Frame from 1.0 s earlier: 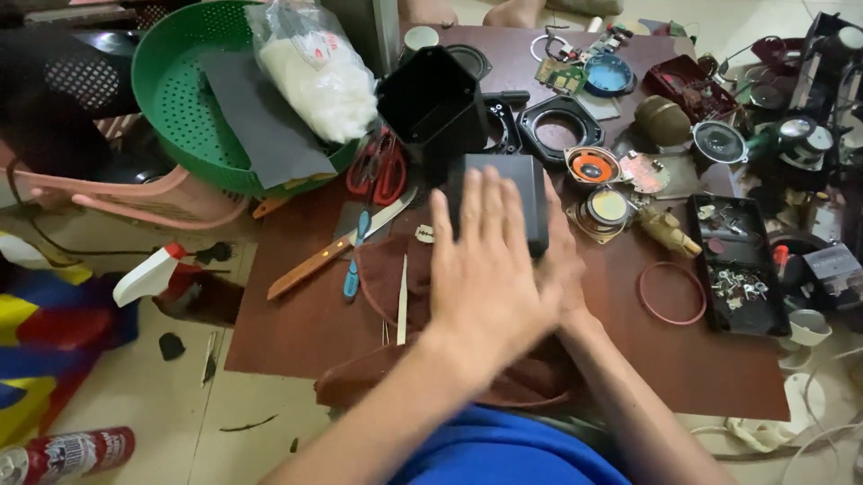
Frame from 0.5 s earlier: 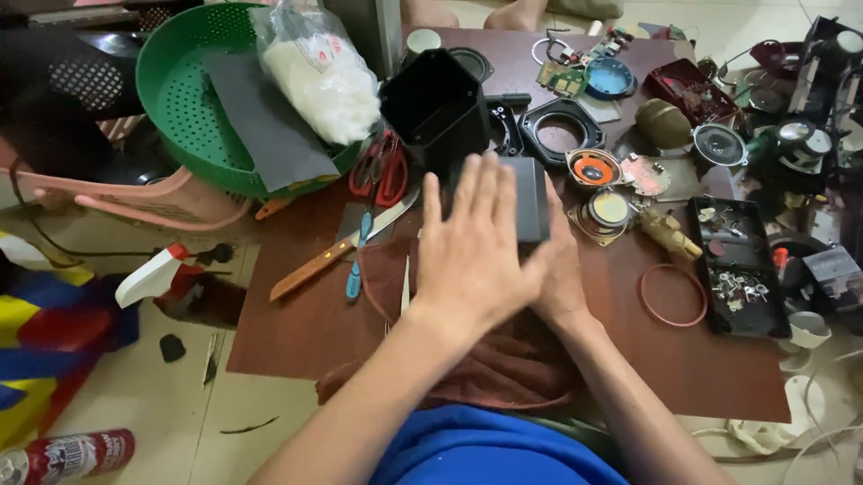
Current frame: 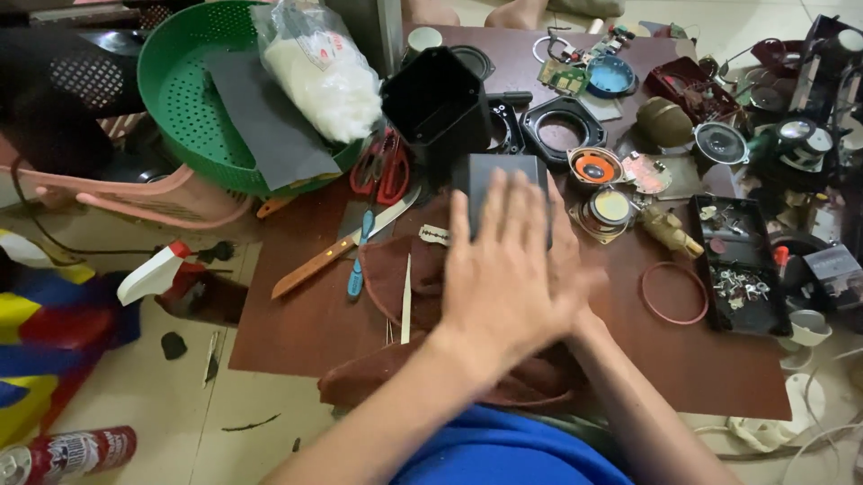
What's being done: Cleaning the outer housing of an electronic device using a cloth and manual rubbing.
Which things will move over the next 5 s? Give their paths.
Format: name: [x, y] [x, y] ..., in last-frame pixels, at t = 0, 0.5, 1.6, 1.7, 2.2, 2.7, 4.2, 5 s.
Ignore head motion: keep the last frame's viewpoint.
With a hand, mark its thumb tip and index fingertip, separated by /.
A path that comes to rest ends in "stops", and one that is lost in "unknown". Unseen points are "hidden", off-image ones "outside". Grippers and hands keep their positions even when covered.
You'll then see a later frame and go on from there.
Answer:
dark gray box-shaped speaker housing: [504, 205] [505, 208] [507, 204] [504, 208] [498, 209] [504, 202] [531, 203] [528, 213]
small yellow rubbing pad: hidden hidden hidden hidden hidden hidden [547, 202] [559, 240]
left hand: [595, 270]/[535, 184] [548, 231]/[488, 166] [525, 268]/[468, 205] [502, 210]/[450, 171] [512, 206]/[446, 160] [523, 235]/[457, 179] [564, 260]/[544, 195] [559, 281]/[556, 230]
right hand: [535, 237]/[552, 188] [520, 236]/[540, 184] [532, 249]/[544, 170] [521, 245]/[538, 174] [507, 236]/[531, 174] [513, 235]/[541, 170] [574, 217]/[560, 242] [529, 279]/[585, 195]

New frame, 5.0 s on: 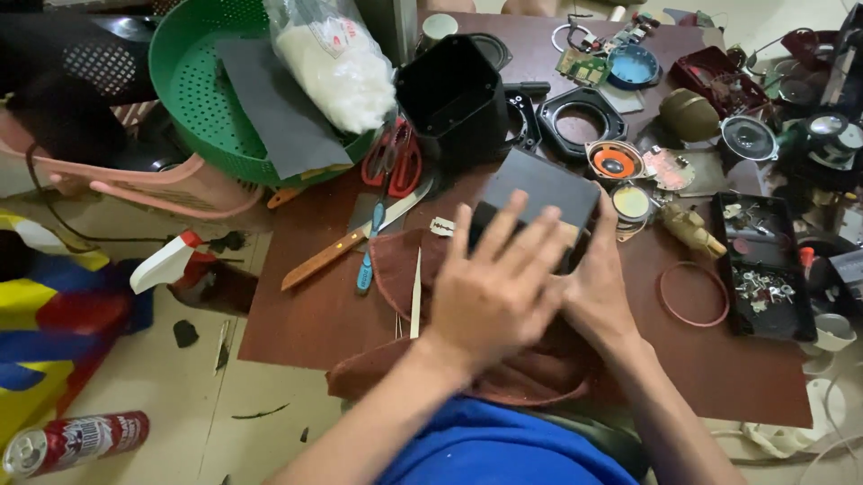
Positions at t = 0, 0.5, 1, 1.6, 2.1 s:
small yellow rubbing pad: [569, 234] [571, 236] [572, 238] [568, 238] [522, 193]
left hand: [568, 277]/[566, 225] [560, 256]/[545, 194] [576, 274]/[567, 228] [551, 247]/[562, 229] [526, 208]/[521, 188]
right hand: [537, 273]/[596, 188] [547, 261]/[602, 192] [535, 258]/[594, 192] [537, 249]/[594, 194] [512, 252]/[591, 186]

